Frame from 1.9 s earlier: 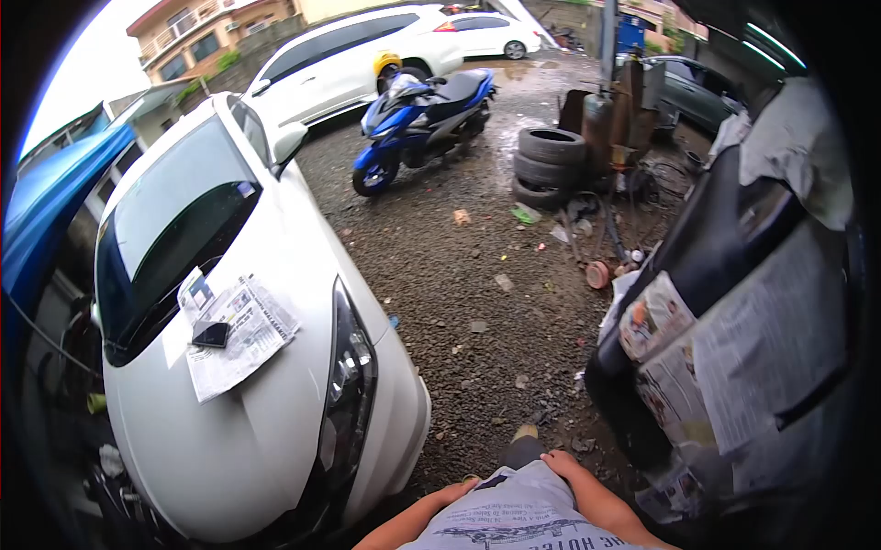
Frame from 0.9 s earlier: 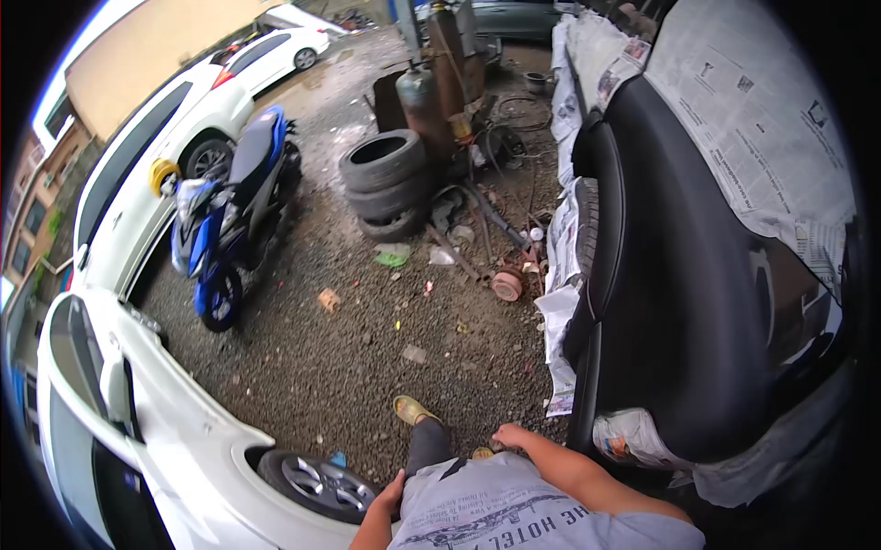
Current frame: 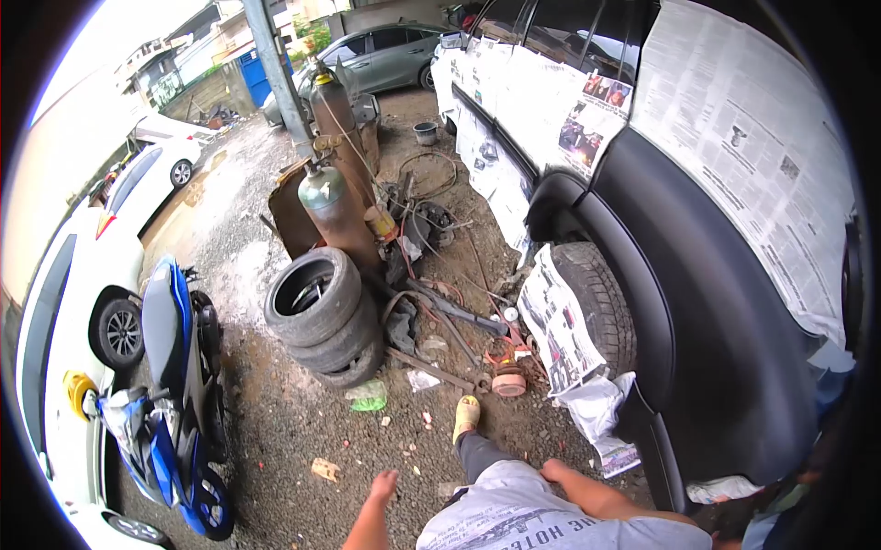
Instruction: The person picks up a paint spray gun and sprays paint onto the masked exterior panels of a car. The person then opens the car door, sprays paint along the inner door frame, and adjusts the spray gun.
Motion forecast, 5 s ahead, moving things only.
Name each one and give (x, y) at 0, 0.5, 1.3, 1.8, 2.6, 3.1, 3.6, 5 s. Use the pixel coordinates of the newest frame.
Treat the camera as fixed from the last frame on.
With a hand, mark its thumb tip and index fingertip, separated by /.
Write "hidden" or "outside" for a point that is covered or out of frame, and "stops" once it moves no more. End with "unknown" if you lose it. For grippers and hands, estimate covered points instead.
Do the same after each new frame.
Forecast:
metal paint spray gun with cup: (508, 315) (508, 315) (508, 315) (508, 315) (508, 312) (509, 289) (497, 241) (474, 104)
long thin air hose: (461, 282) (461, 282) (461, 282) (461, 282) (461, 282) (448, 269) (429, 243) (440, 181)
left hand: (396, 471)/(393, 474) (387, 389)/(380, 398) (407, 304)/(407, 307) (416, 293)/(412, 294) (426, 279)/(427, 279) (428, 282)/(429, 282) (423, 289)/(424, 290) (427, 174)/(428, 184)
right hand: (539, 474)/(544, 474) (497, 359)/(500, 364) (486, 328)/(491, 337) (472, 272)/(473, 277) (500, 293)/(497, 300) (495, 273)/(495, 277) (470, 228)/(480, 231) (447, 110)/(450, 110)

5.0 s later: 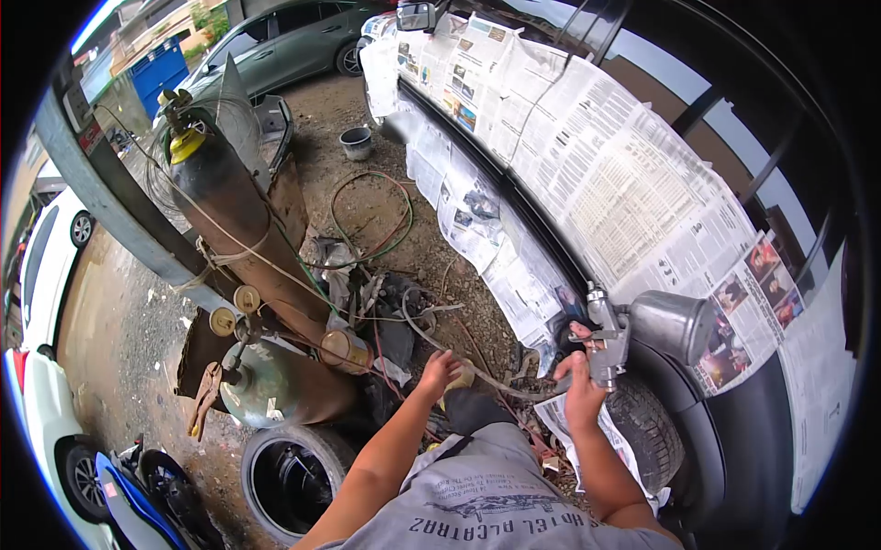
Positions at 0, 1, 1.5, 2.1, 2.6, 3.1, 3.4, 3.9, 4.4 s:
metal paint spray gun with cup: (633, 330) (508, 10) (455, 18) (388, 67) (375, 66) (370, 64) (378, 67) (383, 84) (382, 83)
long thin air hose: (482, 375) (486, 158) (457, 151) (391, 103) hidden hidden hidden (364, 110) (369, 127)
left hand: (449, 351)/(443, 351) (482, 196)/(469, 187) (440, 189)/(442, 186) (346, 183)/(344, 191) (349, 106)/(352, 112) (363, 84)/(367, 89) (366, 77)/(369, 81) (361, 86)/(361, 91) (354, 101)/(358, 108)
right hand: (578, 353)/(576, 339) (485, 19)/(487, 23) (438, 41)/(441, 41) (379, 75)/(381, 69) (364, 74)/(368, 71) (361, 67)/(366, 64) (366, 69)/(372, 67) (366, 80)/(374, 81) (368, 82)/(377, 83)

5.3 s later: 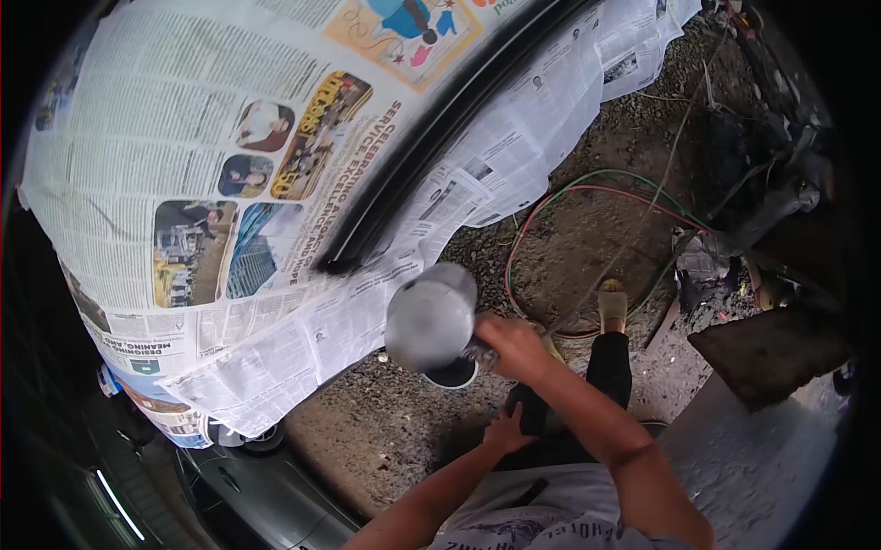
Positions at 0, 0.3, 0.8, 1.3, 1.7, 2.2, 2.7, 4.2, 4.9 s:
metal paint spray gun with cup: (440, 324) (440, 335) (621, 189) (569, 170) (678, 54) (732, 11) hidden (479, 162) hidden
long thin air hose: (613, 261) (608, 274) (667, 224) (708, 184) (741, 129) (751, 115) (769, 114) (714, 289) hidden
left hand: (536, 440)/(518, 402) (530, 439)/(514, 399) (533, 416)/(519, 381) (643, 401)/(644, 376) (671, 347)/(665, 324) (689, 314)/(681, 285) (686, 324)/(673, 295) (486, 405)/(481, 399) (570, 321)/(565, 325)
right hand: (482, 353)/(466, 323) (474, 364)/(458, 336) (581, 233)/(587, 218) (592, 231)/(583, 213) (679, 94)/(675, 88) (731, 20)/(729, 25) unknown

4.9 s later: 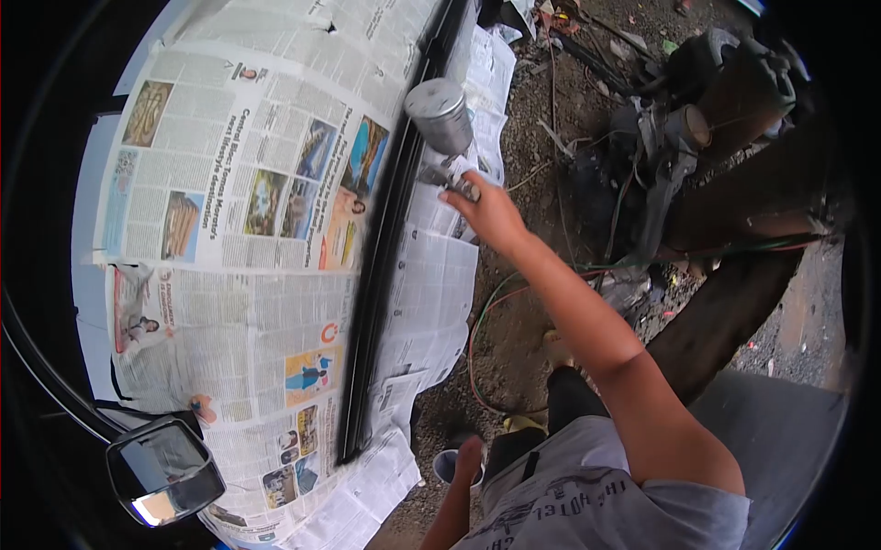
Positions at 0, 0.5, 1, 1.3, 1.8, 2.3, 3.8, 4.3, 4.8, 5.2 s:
metal paint spray gun with cup: (446, 143) (480, 32) (411, 240) (380, 434) (388, 508) (392, 489) hidden hidden hidden outside
long thin air hose: (564, 227) (561, 220) (526, 319) (499, 382) (473, 419) (508, 415) (630, 219) (604, 96) (571, 11) (547, 14)
left hand: (478, 442)/(480, 442) (482, 428)/(480, 421) (478, 459)/(477, 457) (469, 491)/(465, 483) (460, 509)/(459, 503) (459, 509)/(458, 505) (542, 249)/(541, 239) (533, 182)/(527, 175) (524, 95)/(516, 96) (517, 79)/(511, 93)
right hand: (444, 197)/(462, 185) (470, 70)/(487, 67) (425, 298)/(442, 278) (411, 464)/(408, 448) (423, 505)/(396, 502) (437, 496)/(408, 490) unknown

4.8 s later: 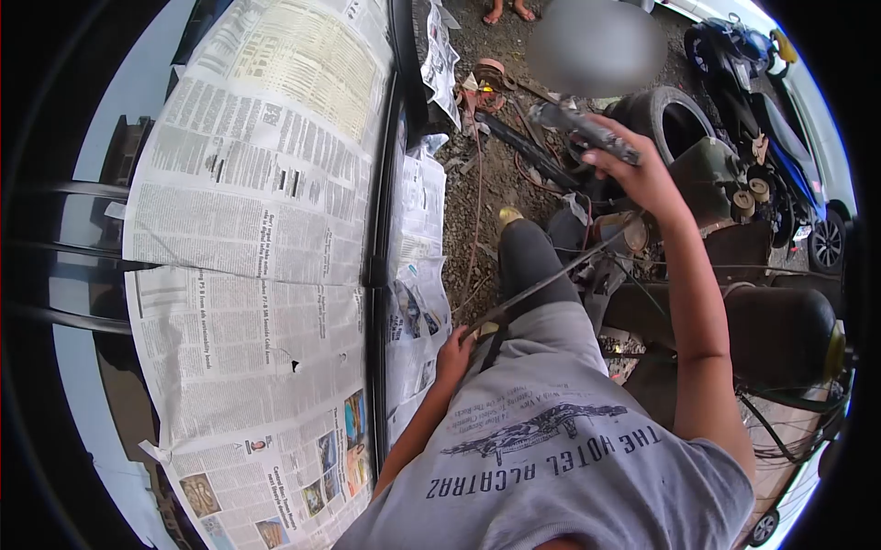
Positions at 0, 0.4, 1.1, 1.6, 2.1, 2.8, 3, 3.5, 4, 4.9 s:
metal paint spray gun with cup: (589, 94) (454, 128) (436, 226) (438, 139) (463, 69) (406, 224) (413, 182) (446, 69) (461, 50) (455, 120)
long thin air hose: (523, 294) (491, 231) (493, 272) (508, 223) (509, 183) (507, 280) (506, 268) (517, 206) (524, 180) (491, 244)
left hand: (471, 336)/(464, 327) (462, 301)/(457, 310) (489, 319)/(481, 326) (493, 290)/(485, 299) (493, 262)/(486, 274) (477, 336)/(471, 335) (477, 330)/(470, 330) (486, 294)/(479, 298) (494, 269)/(486, 276) (466, 322)/(462, 332)
right hand: (586, 157)/(580, 120) (479, 156)/(466, 138) (465, 226)/(449, 217) (461, 151)/(459, 148) (466, 88)/(469, 84) (447, 239)/(444, 229) (443, 203)/(444, 195) (450, 84)/(459, 82) (461, 64)/(467, 73) (453, 140)/(459, 143)

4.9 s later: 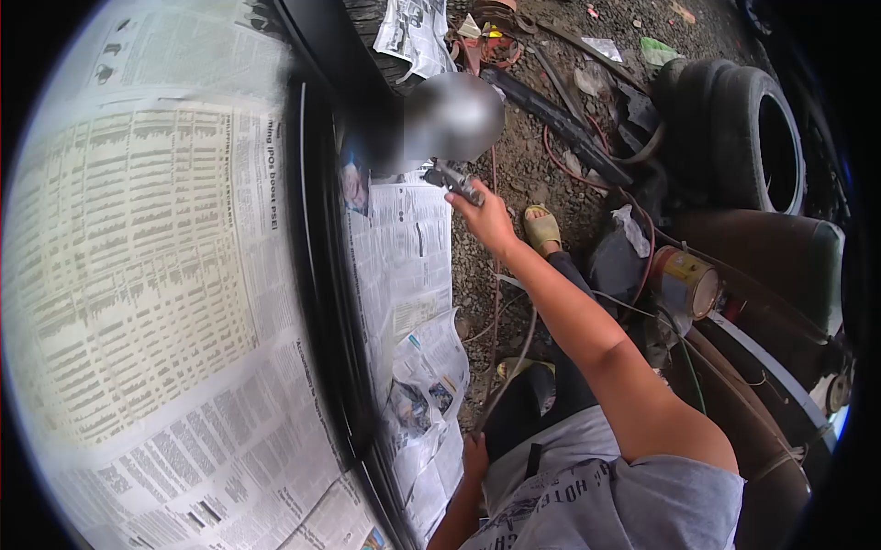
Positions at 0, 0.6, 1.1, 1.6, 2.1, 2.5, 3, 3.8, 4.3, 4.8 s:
metal paint spray gun with cup: (449, 148) (450, 158) (455, 133) (486, 73) (493, 32) (511, 3) (462, 85) hidden (441, 35) hidden
long thin air hose: (516, 368) (523, 348) (545, 339) (564, 300) (573, 295) (574, 294) (573, 326) (562, 81) (598, 123) (552, 13)
left hand: (482, 433)/(478, 435) (496, 403)/(489, 406) (507, 397)/(498, 402) (523, 375)/(515, 383) (516, 387)/(507, 393) (512, 393)/(502, 394) (515, 391)/(505, 389) (501, 268)/(487, 284) (523, 215)/(503, 242) (496, 205)/(482, 228)
right hand: (448, 199)/(461, 192) (454, 196)/(462, 185) (475, 185)/(483, 174) (485, 103)/(490, 109) (494, 53)/(497, 74) (518, 36)/(511, 56) (499, 142)/(508, 126) unknown

